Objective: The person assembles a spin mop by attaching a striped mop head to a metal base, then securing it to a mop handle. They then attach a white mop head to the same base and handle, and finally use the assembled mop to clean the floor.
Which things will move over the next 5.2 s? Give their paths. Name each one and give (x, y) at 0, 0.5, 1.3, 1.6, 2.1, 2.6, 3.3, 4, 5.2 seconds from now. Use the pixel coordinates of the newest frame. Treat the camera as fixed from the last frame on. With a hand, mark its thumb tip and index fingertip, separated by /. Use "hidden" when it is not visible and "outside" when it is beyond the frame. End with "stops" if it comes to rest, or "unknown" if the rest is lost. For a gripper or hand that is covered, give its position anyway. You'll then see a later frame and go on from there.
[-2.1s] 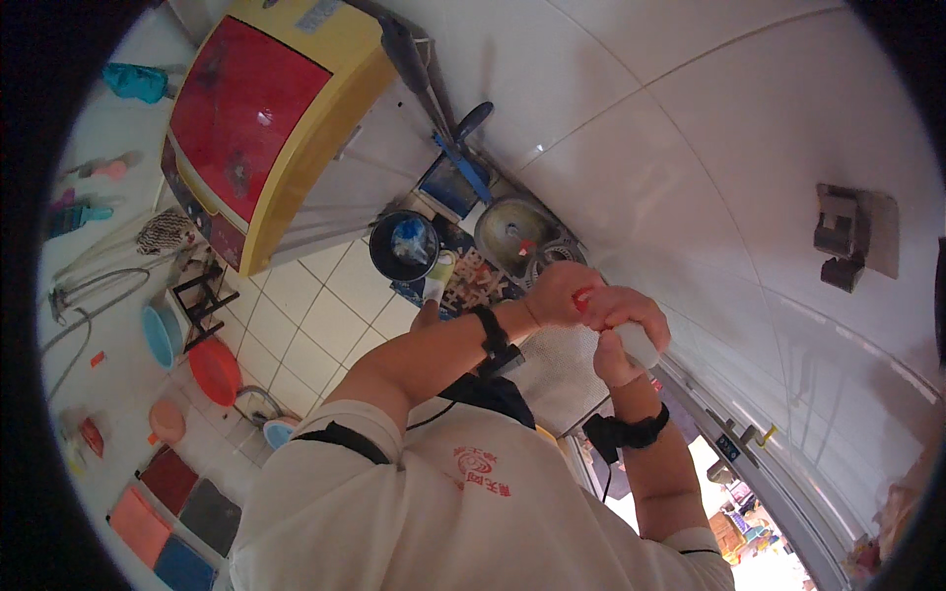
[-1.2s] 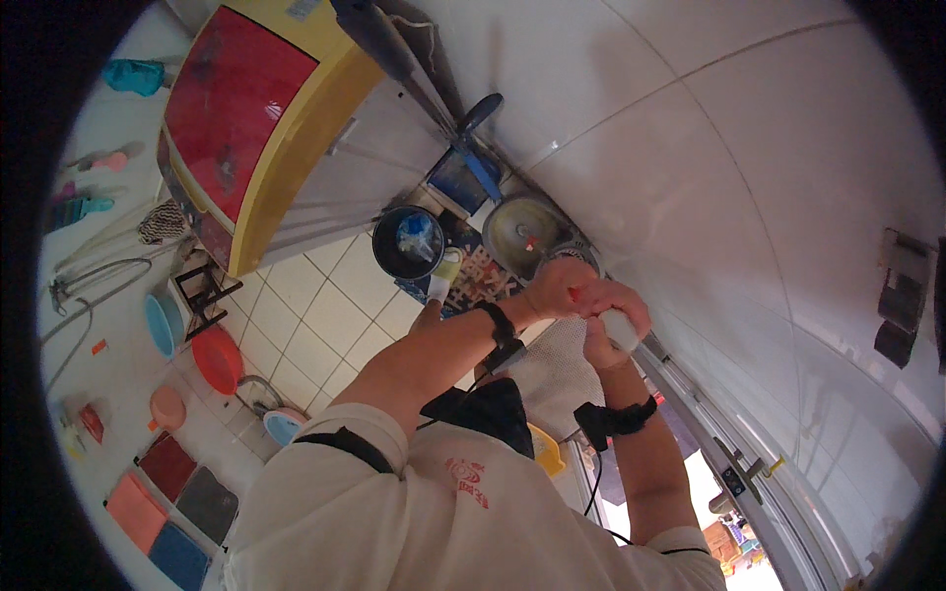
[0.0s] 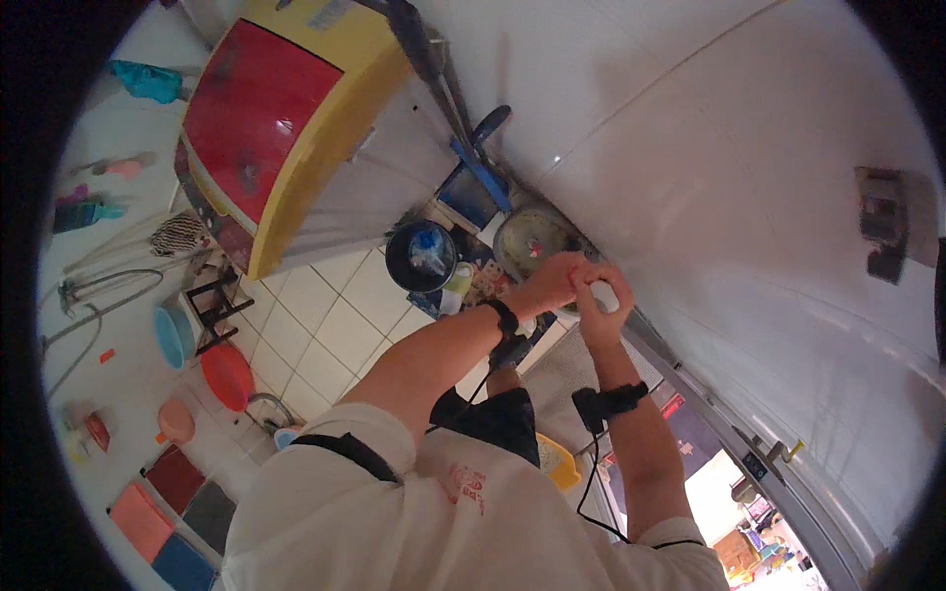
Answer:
spin mop with red handle and white head: (573, 278) (613, 336) (665, 408) (687, 443) (737, 512) (769, 563) (761, 494) (763, 455) (730, 452)
left hand: (594, 286)/(588, 276) (577, 306)/(582, 268) (378, 305)/(379, 300) (384, 299)/(385, 294) (390, 295)/(392, 290) (409, 289)/(410, 286) (688, 437)/(731, 399) (729, 448)/(756, 428) (705, 438)/(720, 424)
right hand: (581, 281)/(588, 279) (700, 340)/(713, 339) (823, 399)/(820, 401) (854, 439)/(860, 437) unknown

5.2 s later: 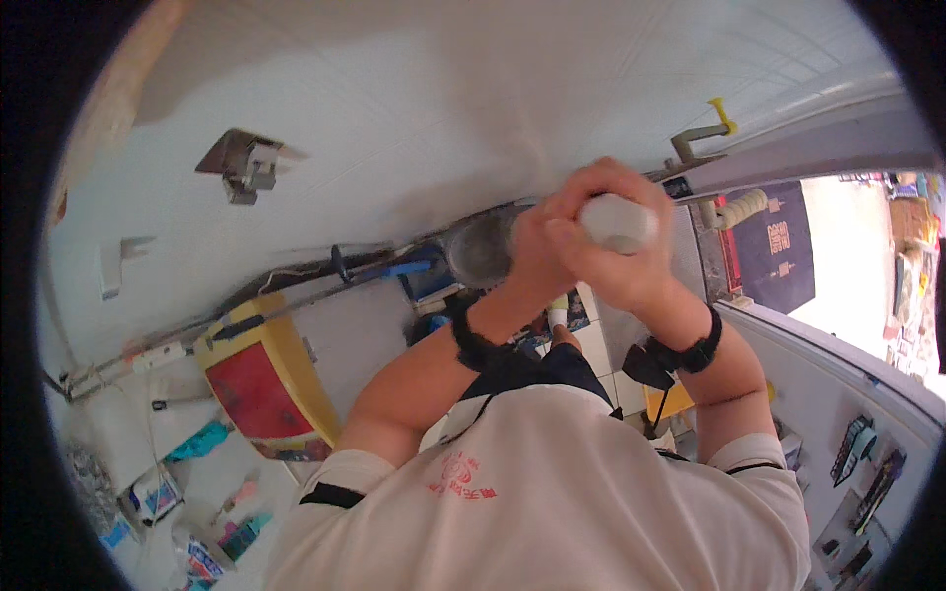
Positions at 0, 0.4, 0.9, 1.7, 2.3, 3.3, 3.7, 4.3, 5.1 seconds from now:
spin mop with red handle and white head: (609, 225) (568, 244) (624, 192) (575, 204) (580, 217) (497, 316) (459, 440) (754, 386) (900, 290)
left hand: (601, 238)/(597, 213) (590, 245)/(588, 226) (596, 220)/(587, 188) (581, 215)/(572, 191) (589, 221)/(582, 203) (483, 297)/(477, 284) (498, 312)/(494, 277) (635, 336)/(647, 292) (816, 289)/(814, 269)
right hand: (553, 231)/(566, 215) (535, 248)/(543, 240) (549, 211)/(565, 195) (533, 208)/(544, 196) (546, 218)/(552, 208) (556, 131)/(583, 130) unknown

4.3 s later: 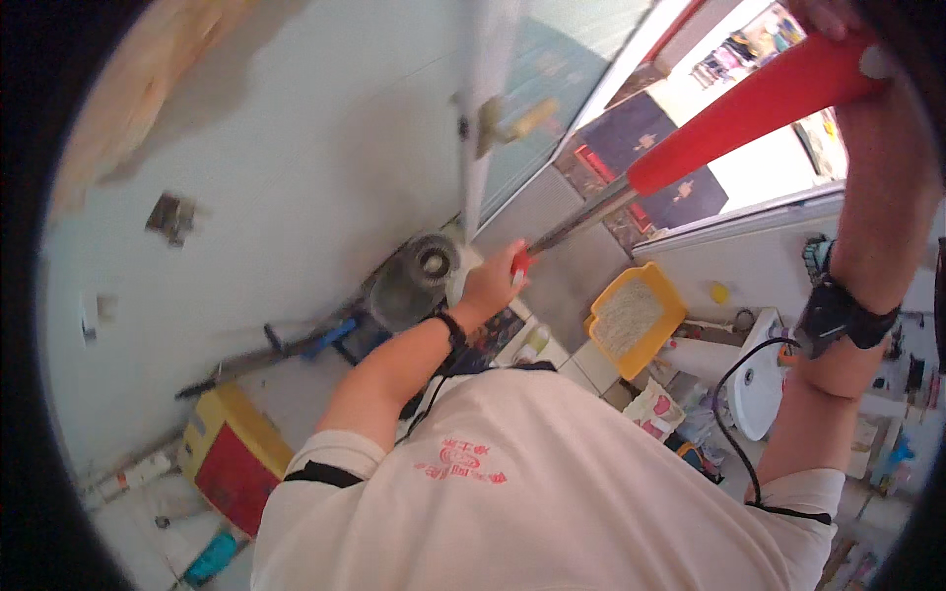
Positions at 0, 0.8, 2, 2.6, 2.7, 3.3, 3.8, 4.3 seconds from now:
spin mop with red handle and white head: (588, 214) (760, 106) (838, 102) (862, 166) (865, 176) (878, 222) (886, 257) (893, 298)
left hand: (530, 284)/(518, 240) (694, 168)/(683, 154) (684, 70)/(676, 67) (777, 112)/(775, 112) (786, 118)/(785, 120) (885, 189)/(886, 190) (912, 220)/(912, 221) (908, 258)/(908, 257)

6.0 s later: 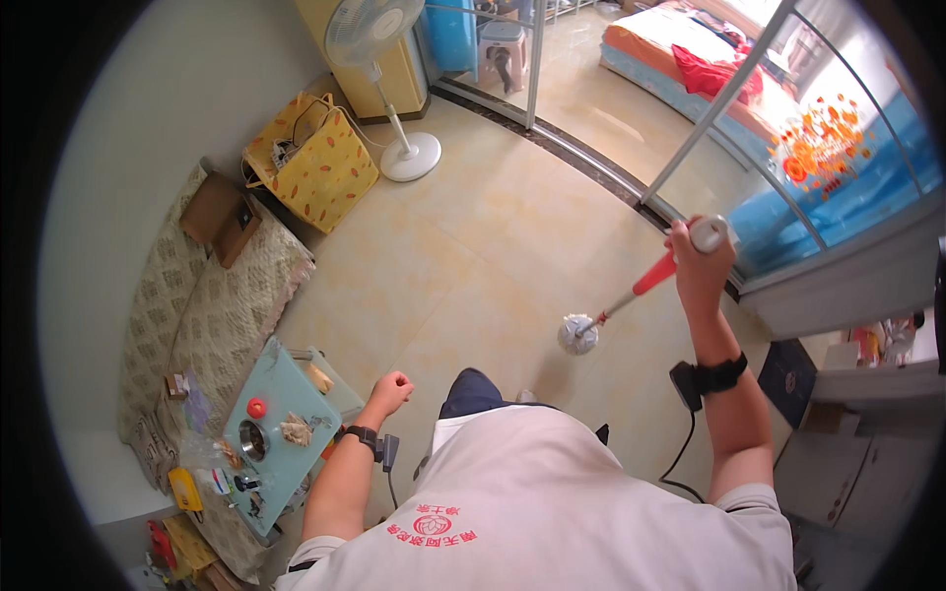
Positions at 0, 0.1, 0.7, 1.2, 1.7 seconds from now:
spin mop with red handle and white head: (628, 297) (600, 202) (527, 61) (535, 127) (528, 134)
left hand: (412, 389)/(409, 391) (411, 350)/(411, 353) (517, 117)/(519, 131) (550, 129)/(555, 132) (557, 164)/(561, 170)
right hand: (681, 232)/(689, 234) (627, 125)/(635, 130) (542, 46)/(548, 47) (577, 62)/(576, 88) (584, 133)/(582, 135)

